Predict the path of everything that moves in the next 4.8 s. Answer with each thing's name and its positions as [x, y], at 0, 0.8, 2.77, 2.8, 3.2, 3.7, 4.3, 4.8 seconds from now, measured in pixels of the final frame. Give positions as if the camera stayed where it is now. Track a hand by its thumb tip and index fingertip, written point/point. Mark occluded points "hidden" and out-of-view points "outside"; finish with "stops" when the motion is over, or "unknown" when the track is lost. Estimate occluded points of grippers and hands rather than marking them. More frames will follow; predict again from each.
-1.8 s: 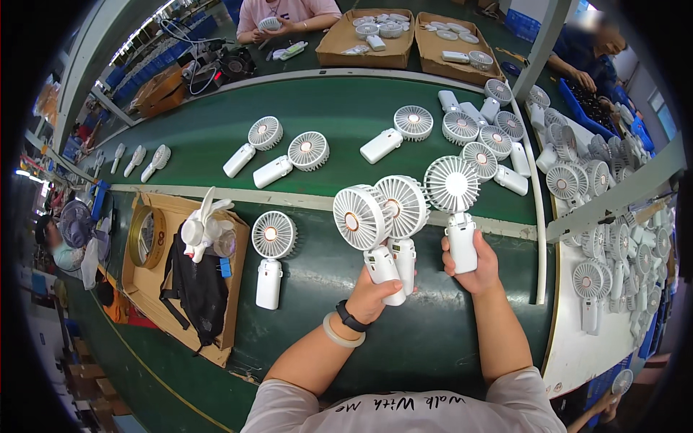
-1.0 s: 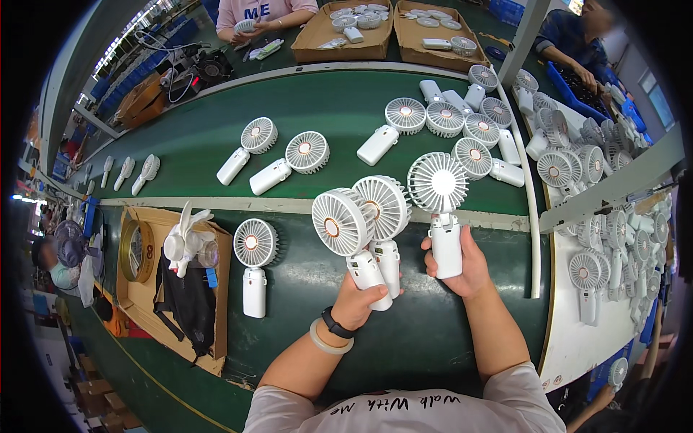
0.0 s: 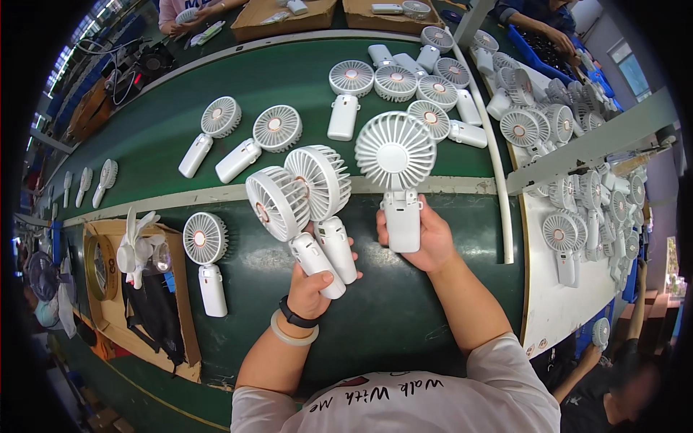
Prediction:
pair of white handheld fans: [305, 212] [308, 215] [483, 191] [483, 191] [486, 195] [566, 301] [602, 264] [591, 265]
white handheld fan: [398, 173] [377, 195] [411, 165] [411, 165] [414, 168] [572, 262] hidden hidden
white handheld fan: [264, 139] [264, 139] [335, 131] [334, 132] [325, 160] [347, 212] [341, 220] [315, 227]
left hand: [333, 276]/[320, 219] [339, 280]/[330, 228] [320, 171]/[305, 139] [315, 167]/[303, 137] [305, 189]/[321, 183] [331, 259]/[349, 225] [346, 260]/[347, 224] [340, 251]/[336, 227]
right hand: [423, 194]/[386, 196] [375, 227]/[373, 200] [489, 215]/[413, 176] [489, 214]/[413, 175] [491, 218]/[418, 176] [536, 332]/[556, 300] [600, 274]/[598, 274] [455, 225]/[456, 212]

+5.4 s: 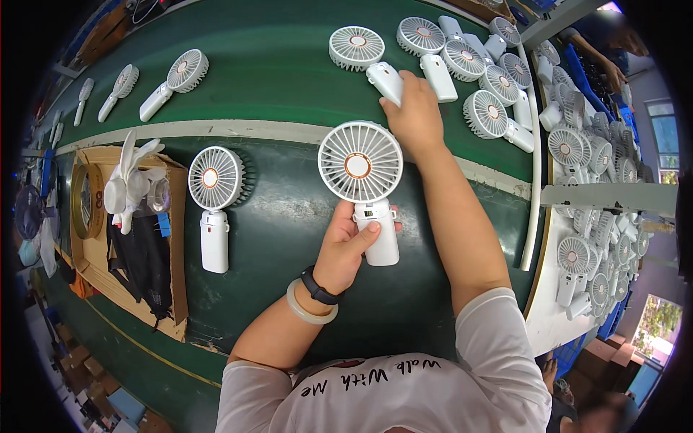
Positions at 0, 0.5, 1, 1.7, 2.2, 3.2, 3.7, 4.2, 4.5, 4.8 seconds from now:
white handheld fan: [365, 185] [361, 180] [340, 172] [338, 183] [351, 188] [346, 199] [344, 195] stops
white handheld fan: [367, 61] [466, 164] [469, 169] [458, 171] [451, 177] [453, 186] [445, 182] [438, 178] [445, 185] [445, 185]
white handheld fan: [427, 52] [427, 52] [427, 52] [427, 52] [427, 52] [427, 52] [427, 51] [468, 155] [475, 157] [476, 162]
left hand: [377, 223]/[376, 193] [375, 217]/[374, 189] [377, 226]/[358, 186] [383, 245]/[378, 204] [388, 251]/[382, 194] [383, 280]/[393, 210] unknown
right hand: [382, 99]/[403, 75] [472, 216]/[434, 166] [460, 196]/[429, 176] [425, 199]/[421, 176] [415, 204]/[414, 179] [498, 415]/[487, 409] [424, 85]/[443, 66] [484, 193]/[449, 172] [492, 192]/[452, 172] [494, 189]/[446, 185]

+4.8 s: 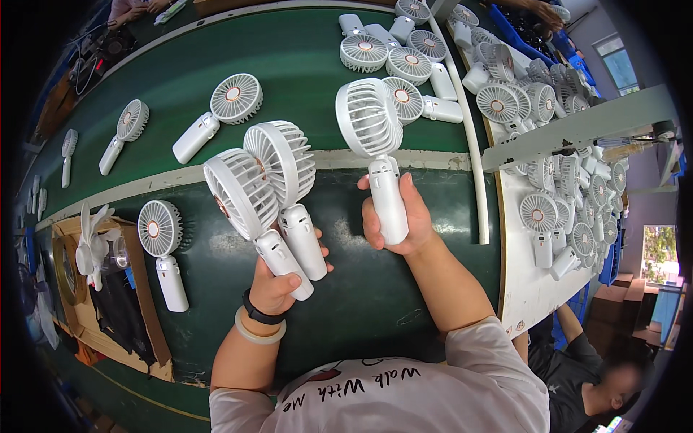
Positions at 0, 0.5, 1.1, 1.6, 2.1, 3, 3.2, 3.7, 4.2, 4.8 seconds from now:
white handheld fan: [376, 149] [392, 148] [398, 138] [367, 145] [366, 148] [360, 150] [360, 146] [374, 144] [371, 141] [373, 157]
right hand: [413, 171]/[359, 181] [402, 177]/[360, 168] [379, 212]/[370, 166] [364, 199]/[360, 160] [361, 201]/[358, 174] [390, 174]/[364, 179] [369, 188]/[359, 171] [409, 165]/[366, 170] [398, 176]/[363, 155] [361, 195]/[358, 164]

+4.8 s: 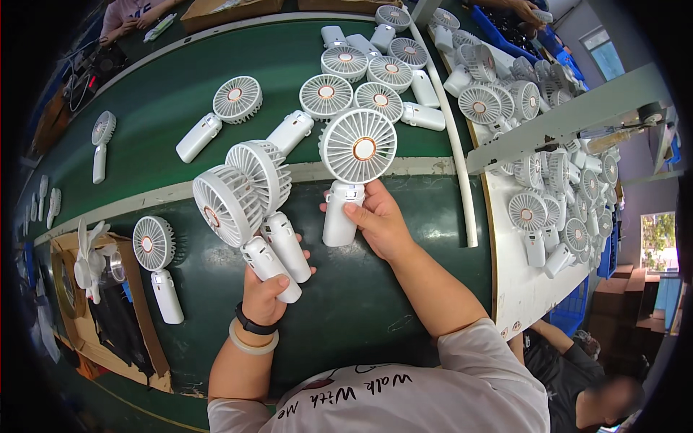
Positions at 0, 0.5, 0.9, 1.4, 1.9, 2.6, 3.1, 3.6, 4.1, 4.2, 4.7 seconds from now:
white handheld fan: [241, 228] [242, 230] [242, 233] [244, 240] [249, 250] [366, 196] [454, 159] [446, 163] [476, 266] [529, 284] [542, 158]
white handheld fan: [269, 199] [272, 202] [272, 203] [271, 208] [269, 212] [343, 174] [434, 138] [428, 142] [462, 249] [522, 265] hidden
white handheld fan: [354, 168] [351, 172] [344, 174] [340, 177] [295, 187] [321, 160] [396, 130] [393, 133] [434, 229] [502, 245] hidden
white handheld fan: [313, 109] [313, 109] [313, 109] [313, 109] [313, 109] [313, 109] [314, 105] [258, 166] [290, 208] [300, 245] [406, 329]
white handheld fan: [224, 114] [224, 114] [224, 114] [224, 114] [224, 114] [224, 114] [292, 76] [272, 133] [261, 167] [268, 201] [446, 305]
left hand: [288, 279]/[277, 226] [289, 285]/[278, 228] [289, 286]/[282, 230] [302, 291]/[285, 232] [311, 291]/[292, 236] [356, 303]/[355, 254] [300, 148]/[274, 113] [259, 209]/[236, 189] [264, 246]/[249, 222] [271, 274]/[256, 252] [371, 343]/[367, 317]
right hand: [344, 205]/[340, 175] [341, 208]/[344, 174] [341, 212]/[341, 180] [336, 213]/[337, 180] [309, 258]/[311, 201] [363, 247]/[329, 194] [477, 196]/[415, 149] [473, 200]/[404, 150] [481, 328]/[446, 251] [522, 337]/[501, 261] [560, 190]/[573, 156]

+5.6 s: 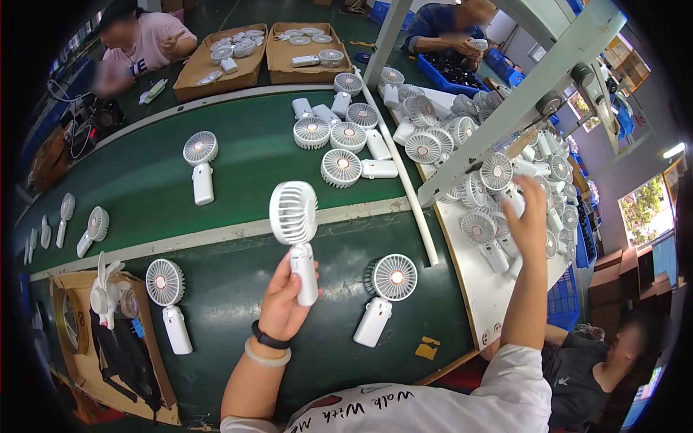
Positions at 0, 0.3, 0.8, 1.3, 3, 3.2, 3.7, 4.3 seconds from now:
white handheld fan: [388, 293] [388, 293] [388, 293] [372, 288] [313, 200] [314, 206] stops
white handheld fan: [297, 235] [289, 240] [279, 242] [265, 249] [250, 238] [241, 234] [244, 239] [248, 240]
left hand: [297, 275]/[300, 248] [288, 273]/[297, 251] [280, 273]/[298, 251] [299, 273]/[287, 253] [282, 271]/[275, 254] [292, 275]/[273, 253] [299, 282]/[286, 264] [302, 285]/[282, 252]
right hand: [505, 202]/[517, 179] [461, 267]/[470, 241] [450, 284]/[452, 270] [391, 317]/[393, 282] [351, 207]/[306, 221] [327, 228]/[311, 221] [317, 233]/[311, 216] [314, 238]/[310, 218]

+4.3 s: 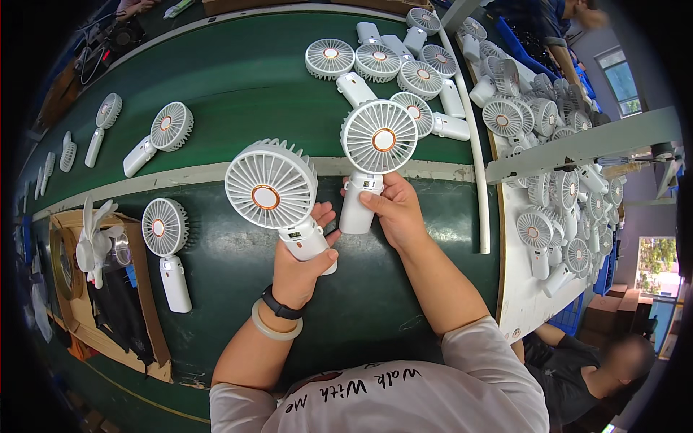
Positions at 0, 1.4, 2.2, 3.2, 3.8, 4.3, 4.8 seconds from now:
white handheld fan: [374, 158] [317, 174] [302, 175] [316, 181] [311, 183] [306, 182] [332, 190]
white handheld fan: [280, 202] [283, 197] [269, 201] [278, 203] [275, 207] [269, 210] [295, 234]
white handheld fan: [427, 119] [413, 125] [387, 154] [394, 162] [384, 168] [385, 165] [348, 150]
left hand: [336, 252]/[316, 204] [331, 252]/[313, 206] [319, 252]/[297, 201] [315, 264]/[308, 199] [321, 265]/[304, 200] [325, 261]/[302, 203] [358, 282]/[343, 226]
right hand: [362, 194]/[359, 167] [421, 153]/[419, 130] [425, 168]/[373, 164] [386, 198]/[383, 172] [376, 203]/[374, 175] [375, 200]/[374, 171] [335, 271]/[345, 193]

